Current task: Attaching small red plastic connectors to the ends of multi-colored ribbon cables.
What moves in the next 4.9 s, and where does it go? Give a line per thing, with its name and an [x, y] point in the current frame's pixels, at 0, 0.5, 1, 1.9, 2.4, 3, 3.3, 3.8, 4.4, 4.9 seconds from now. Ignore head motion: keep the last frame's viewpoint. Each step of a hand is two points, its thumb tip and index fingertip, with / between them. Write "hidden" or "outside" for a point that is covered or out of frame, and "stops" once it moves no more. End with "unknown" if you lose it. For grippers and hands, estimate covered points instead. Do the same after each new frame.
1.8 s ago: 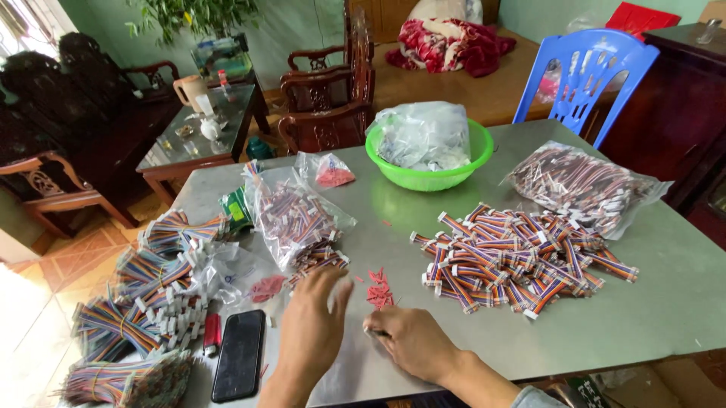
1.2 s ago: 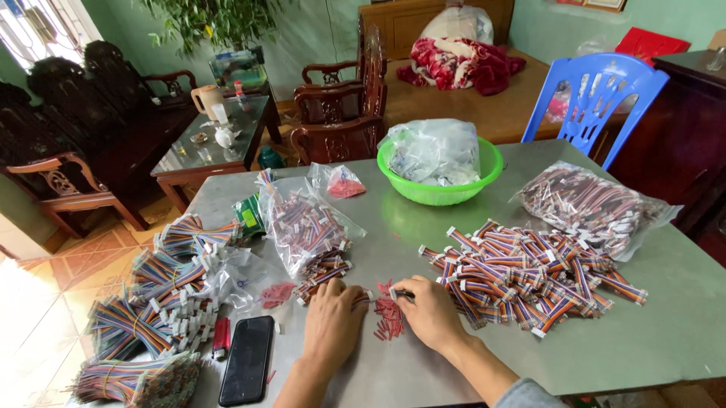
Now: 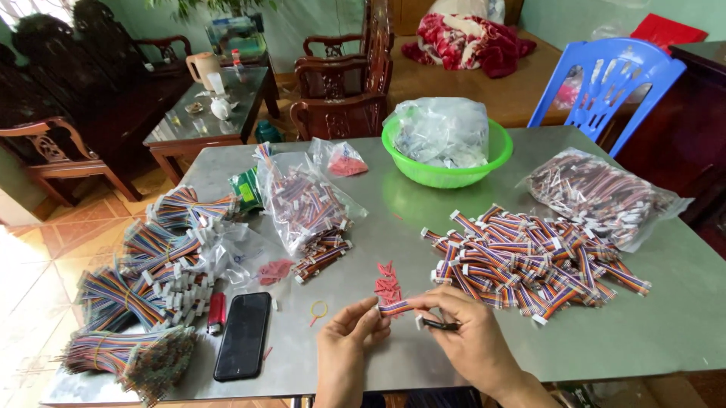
small black hand tool: [437, 324] [421, 339] [426, 323] [459, 275] [456, 296] [470, 288] [433, 305] [412, 275] [423, 280] [434, 304]
multi-colored ribbon cable: [395, 307] [401, 322] [406, 319] hidden hidden hidden hidden hidden hidden hidden
multi-colored ribbon cable: hidden hidden hidden hidden hidden [375, 261] [375, 261] [372, 246] [366, 291] [391, 293]
small bunch of ribbon cables: [321, 256] [321, 256] [321, 256] [324, 248] [320, 227] [352, 264] [326, 277] stops
left hand: [375, 312]/[377, 302] [394, 321]/[398, 309] [395, 318]/[396, 311] [345, 270]/[337, 246] [321, 244]/[329, 235] [350, 300]/[340, 277] [373, 259]/[361, 263] [370, 251]/[369, 245] [338, 279]/[338, 269] [364, 305]/[363, 295]
right hand: [417, 316]/[406, 305] [406, 328]/[398, 312] [416, 323]/[427, 332] [454, 287]/[456, 277] [447, 304]/[447, 287] [457, 299]/[458, 278] [428, 312]/[422, 301] [411, 283]/[401, 272] [412, 292]/[414, 284] [422, 306]/[407, 294]

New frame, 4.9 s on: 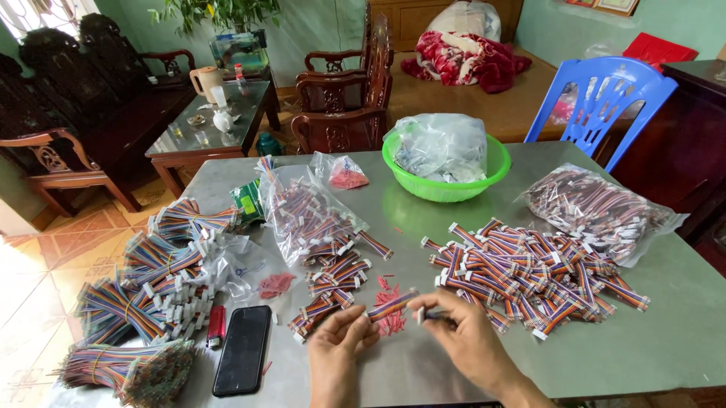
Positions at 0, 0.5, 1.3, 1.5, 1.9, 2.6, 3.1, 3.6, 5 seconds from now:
small black hand tool: [434, 316] [423, 343] [410, 333] [409, 335] [453, 285] [406, 277] [467, 309] [437, 346] [453, 297]
multi-colored ribbon cable: [391, 305] [402, 332] [415, 323] [414, 323] hidden hidden hidden hidden hidden
multi-colored ribbon cable: hidden hidden hidden hidden hidden hidden [348, 242] [419, 331] hidden
left hand: [365, 317]/[363, 307] [393, 331]/[396, 321] [397, 332]/[397, 324] [394, 332]/[395, 325] [370, 294]/[368, 276] [342, 281]/[348, 275] [346, 249]/[354, 241] [406, 330]/[406, 319] [388, 290]/[390, 276]
right hand: [422, 318]/[408, 306] [406, 340]/[397, 323] [409, 336]/[418, 344] [407, 338]/[417, 344] [444, 297]/[445, 285] [407, 280]/[404, 277] [453, 314]/[438, 299] [428, 333]/[418, 320] [442, 305]/[449, 300]

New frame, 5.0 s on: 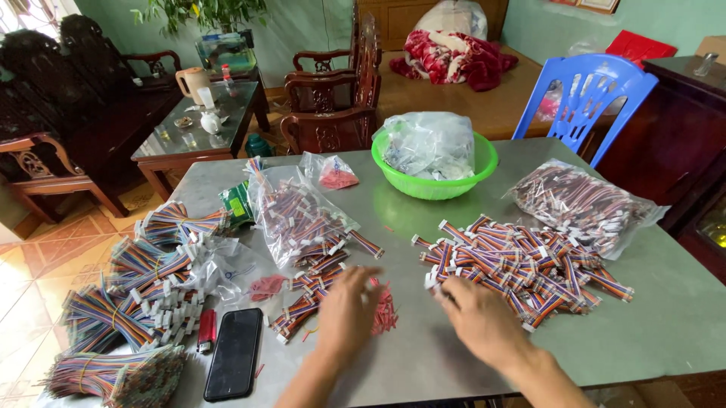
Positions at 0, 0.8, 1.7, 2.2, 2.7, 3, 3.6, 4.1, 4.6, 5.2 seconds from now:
small black hand tool: [444, 294] [391, 288] [422, 289] [412, 343] [407, 327] [415, 328] [418, 326] [410, 290] [407, 295] [421, 337]
multi-colored ribbon cable: hidden [334, 251] [372, 298] [401, 320] [399, 324] [401, 324] [406, 323] hidden hidden hidden
multi-colored ribbon cable: hidden hidden hidden hidden hidden hidden hidden hidden [342, 251] [400, 303]
left hand: [380, 288]/[382, 275] [325, 266]/[335, 251] [345, 307]/[344, 295] [387, 321]/[388, 311] [391, 324]/[394, 315] [392, 324]/[393, 317] [393, 320]/[393, 314] [350, 281]/[350, 274] [342, 251]/[343, 250] [387, 324]/[386, 310]
right hand: [433, 301]/[441, 296] [403, 287]/[398, 289] [414, 291]/[404, 284] [404, 325]/[400, 310] [397, 332]/[390, 319] [409, 329]/[426, 338] [411, 334]/[411, 314] [404, 298]/[402, 291] [410, 293]/[408, 295] [412, 327]/[404, 315]

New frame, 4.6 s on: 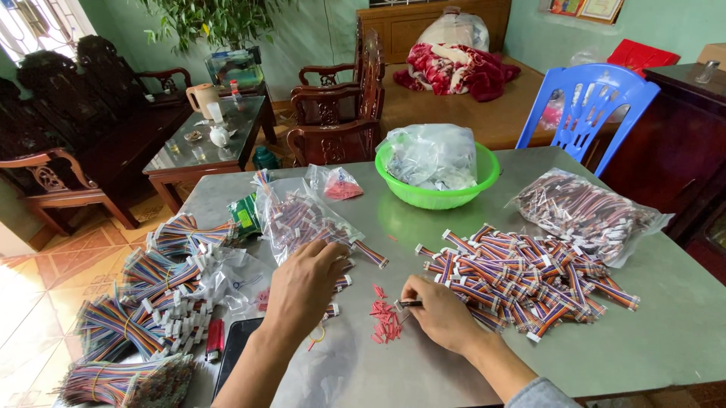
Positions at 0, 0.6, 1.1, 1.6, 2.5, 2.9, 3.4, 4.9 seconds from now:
small black hand tool: [408, 304] [422, 345] [418, 351] [422, 336] [410, 338] [424, 329] [413, 300] [420, 348]
multi-colored ribbon cable: [344, 260] [401, 311] [402, 336] [403, 332] [414, 328] [411, 329] hidden hidden
left hand: [344, 260]/[345, 259] [389, 332]/[388, 318] [394, 335]/[397, 326] [394, 332]/[395, 326] [398, 336]/[398, 328] [398, 330]/[398, 323] [348, 280]/[348, 272] [397, 335]/[401, 327]
right hand: [411, 302]/[410, 303] [414, 335]/[405, 323] [403, 344]/[395, 327] [413, 338]/[429, 347] [411, 340]/[425, 352] [417, 345]/[416, 316] [412, 305]/[405, 299] [404, 343]/[394, 321]

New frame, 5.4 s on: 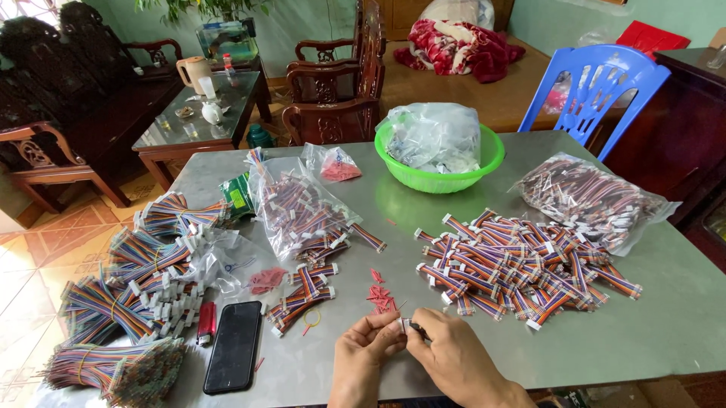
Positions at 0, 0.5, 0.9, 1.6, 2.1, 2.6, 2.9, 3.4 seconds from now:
small black hand tool: [419, 330] [421, 330] [437, 282] [398, 310] [419, 303] [433, 318] [434, 324] [418, 339]
multi-colored ribbon cable: hidden hidden hidden [326, 255] [357, 291] [392, 302] [403, 308] [403, 324]
left hand: [397, 326]/[398, 318] [389, 324]/[392, 316] [327, 292]/[329, 284] [319, 261]/[327, 252] [336, 283]/[346, 275] [366, 311]/[366, 302] [378, 317]/[380, 308] [389, 323]/[390, 313]
right hand: [414, 330]/[430, 341] [421, 329]/[419, 323] [429, 289]/[426, 290] [401, 311]/[399, 311] [418, 307]/[404, 305] [421, 322]/[406, 298] [421, 327]/[404, 315] [404, 328]/[395, 315]

